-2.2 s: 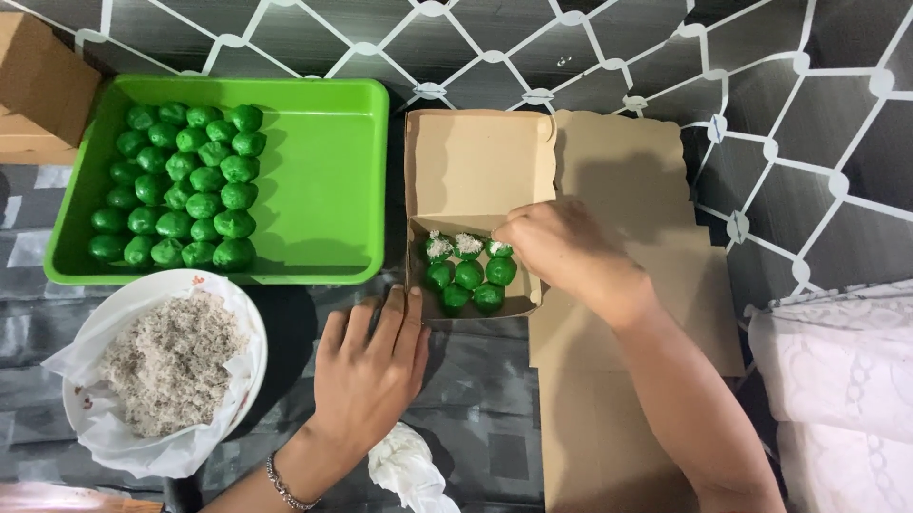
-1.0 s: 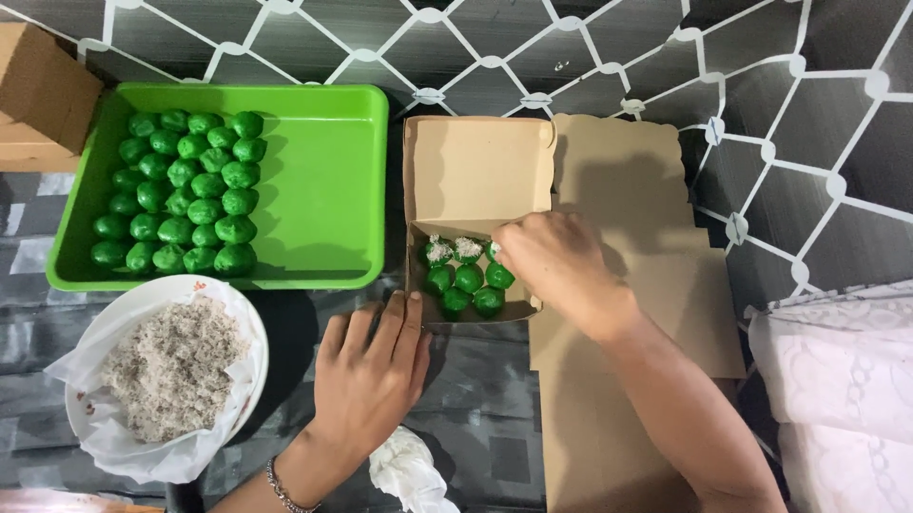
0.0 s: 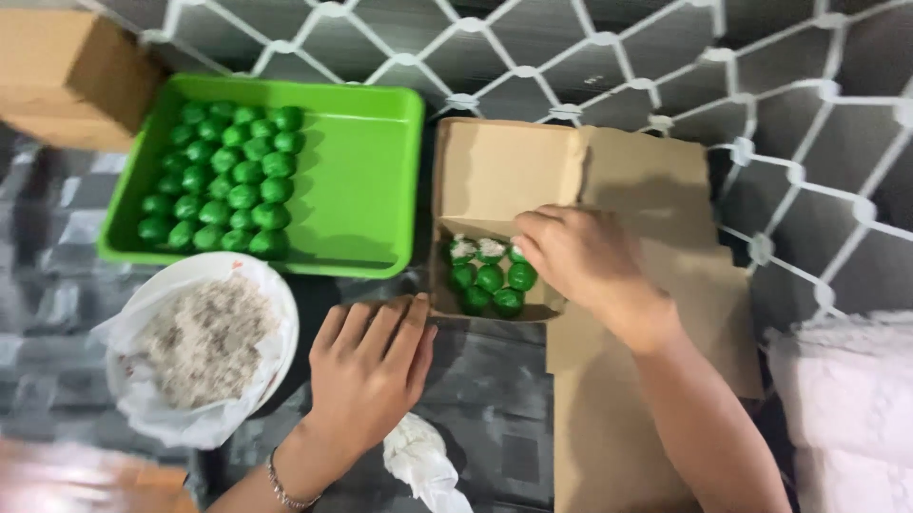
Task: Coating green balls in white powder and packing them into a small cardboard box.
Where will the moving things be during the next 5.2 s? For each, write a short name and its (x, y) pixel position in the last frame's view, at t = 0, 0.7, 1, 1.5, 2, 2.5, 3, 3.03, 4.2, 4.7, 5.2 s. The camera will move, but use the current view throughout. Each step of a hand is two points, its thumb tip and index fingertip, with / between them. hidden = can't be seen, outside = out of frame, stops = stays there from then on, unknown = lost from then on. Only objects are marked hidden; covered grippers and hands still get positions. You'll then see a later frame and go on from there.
left hand: (432, 324)/(425, 299) (196, 327)/(189, 315) (181, 331)/(177, 317) (149, 331)/(142, 326) (168, 327)/(156, 320) (198, 328)/(203, 313) (227, 325)/(231, 307) (234, 324)/(236, 305) (435, 313)/(438, 300) (434, 315)/(439, 300) (426, 323)/(440, 298)
right hand: (525, 238)/(535, 246) (256, 315)/(267, 328) (277, 334)/(219, 280) (236, 310)/(249, 327) (245, 317)/(247, 333) (234, 319)/(258, 334) (260, 310)/(276, 321) (268, 310)/(281, 319) (480, 267)/(484, 279) (493, 271)/(479, 275) (498, 270)/(473, 280)

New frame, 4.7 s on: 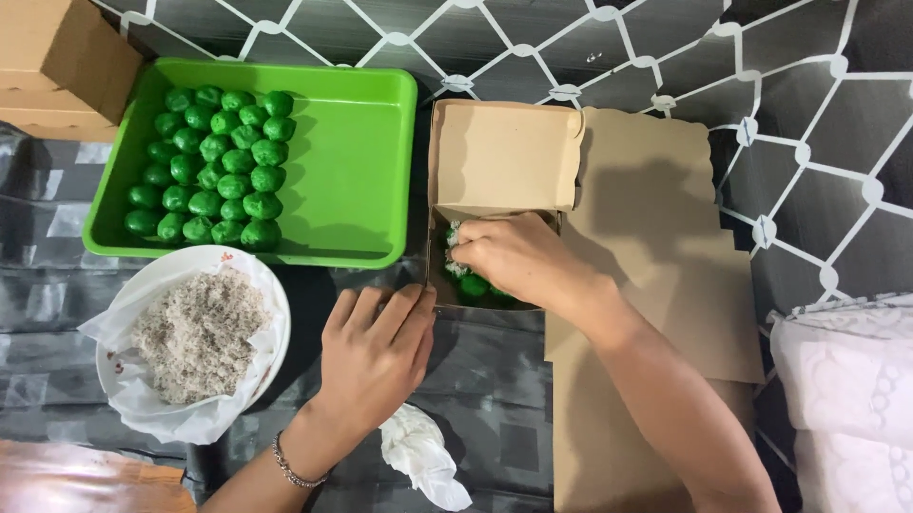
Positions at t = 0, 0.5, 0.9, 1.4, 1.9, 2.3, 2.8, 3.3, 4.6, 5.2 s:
left hand: (428, 309)/(433, 293) (420, 317)/(434, 291) stops
right hand: (490, 262)/(474, 266) (494, 260)/(469, 271) (500, 263)/(474, 268) (476, 255)/(459, 264) (485, 251)/(455, 259) (476, 249)/(454, 250) (514, 254)/(509, 272) (506, 257)/(486, 257) (457, 285)/(455, 260) (465, 277)/(464, 268)

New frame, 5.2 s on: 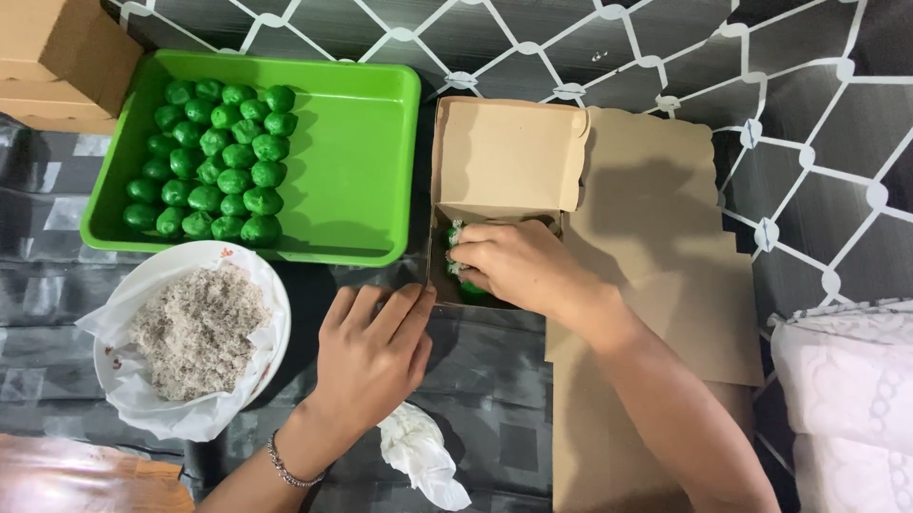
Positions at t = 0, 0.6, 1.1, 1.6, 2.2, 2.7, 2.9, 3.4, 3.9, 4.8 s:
left hand: (419, 316)/(432, 292) (418, 319)/(429, 295) (226, 315)/(220, 321) (186, 336)/(186, 314) (195, 327)/(189, 312) (433, 330)/(429, 304) (445, 329)/(443, 292) (439, 328)/(440, 294) stops
right hand: (468, 275)/(467, 266) (471, 247)/(462, 237) (259, 304)/(253, 305) (246, 291)/(247, 297) (258, 300)/(286, 311) (481, 256)/(475, 252) (498, 261)/(494, 267) (503, 259)/(506, 267) (504, 260)/(487, 264) (493, 262)/(519, 267)

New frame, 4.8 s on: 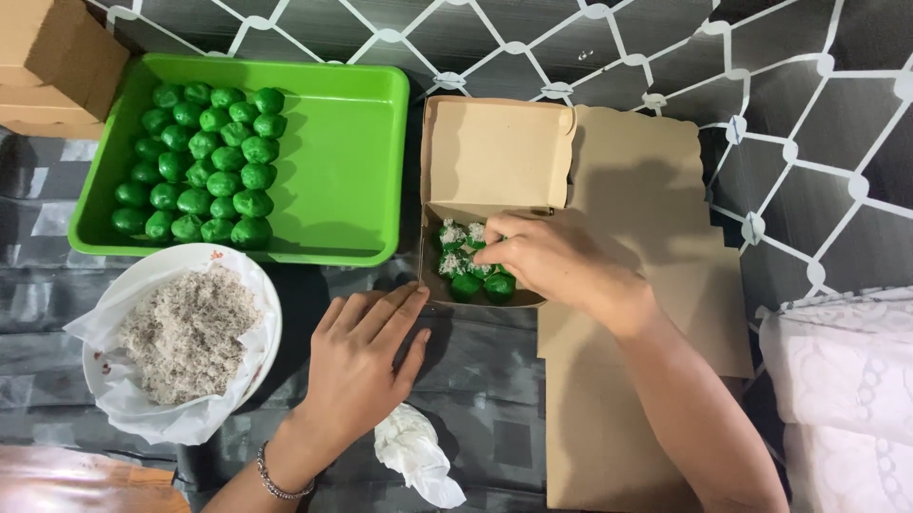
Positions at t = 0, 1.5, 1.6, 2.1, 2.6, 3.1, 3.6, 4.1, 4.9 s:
pinch of grated coconut: hidden hidden hidden hidden hidden hidden (467, 225) (519, 256) (517, 259)
left hand: (425, 327)/(426, 292) (177, 314)/(171, 295) (170, 314)/(167, 295) (169, 324)/(158, 306) (172, 339)/(162, 312) (190, 336)/(182, 316) (403, 329)/(396, 300) (431, 308)/(440, 292) (429, 312)/(439, 292)
right hand: (480, 261)/(506, 265) (235, 344)/(220, 316) (236, 343)/(219, 314) (250, 354)/(223, 342) (189, 323)/(211, 330) (213, 347)/(230, 352) (473, 226)/(471, 223) (535, 247)/(551, 263) (582, 262)/(549, 274)

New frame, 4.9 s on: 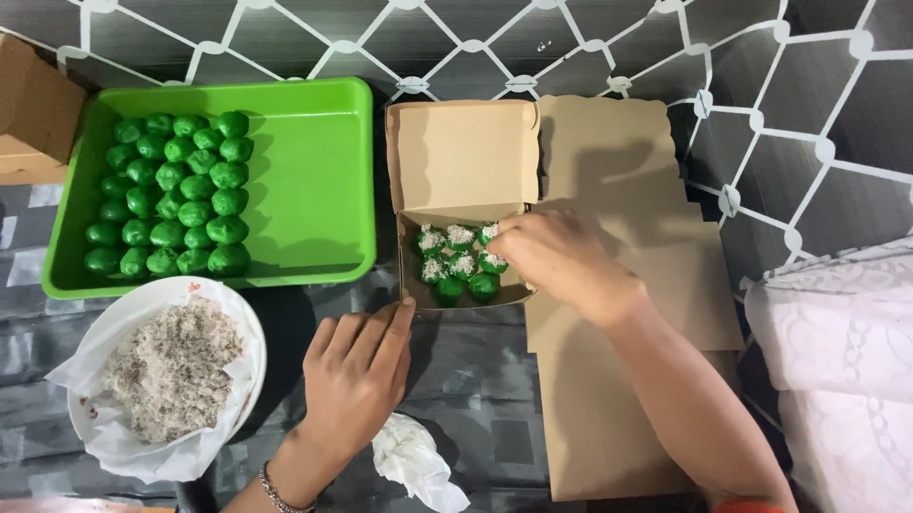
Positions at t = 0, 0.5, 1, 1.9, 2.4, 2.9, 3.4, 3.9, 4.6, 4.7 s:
left hand: (404, 324)/(412, 302) (401, 328)/(414, 302) (407, 331)/(413, 303) (363, 329)/(358, 304) (172, 392)/(166, 384) (165, 387)/(157, 381) (191, 375)/(174, 367) (415, 323)/(442, 305) (430, 313)/(434, 317) (429, 314)/(433, 320)
right hand: (557, 255)/(526, 270) (564, 252)/(526, 261) (577, 262)/(543, 269) (485, 246)/(476, 247) (236, 316)/(226, 332) (212, 333)/(222, 342) (249, 309)/(278, 309) (459, 277)/(455, 278) (470, 276)/(480, 287) (471, 279)/(480, 287)

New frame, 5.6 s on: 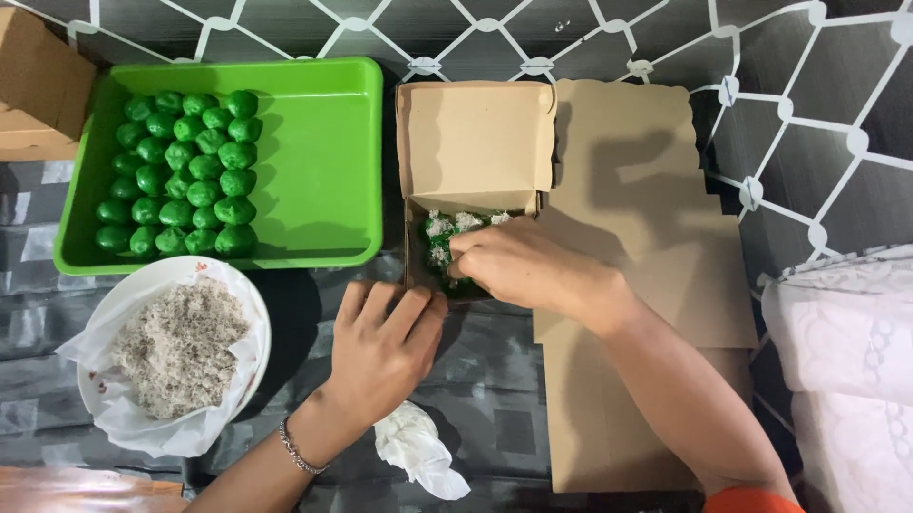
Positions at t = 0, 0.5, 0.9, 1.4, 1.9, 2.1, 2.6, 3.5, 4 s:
left hand: (432, 301)/(436, 304) (430, 301)/(436, 303) (428, 300)/(437, 299) (429, 303)/(434, 300) (431, 305)/(430, 301) (361, 288)/(358, 287) (187, 354)/(188, 352) (157, 363)/(155, 360) (173, 358)/(170, 357)
right hand: (478, 271)/(488, 279) (486, 265)/(480, 277) (477, 262)/(472, 266) (463, 291)/(462, 269) (454, 280)/(466, 259) (404, 264)/(397, 254) (214, 336)/(221, 331) (211, 319)/(215, 352) (224, 319)/(241, 330)

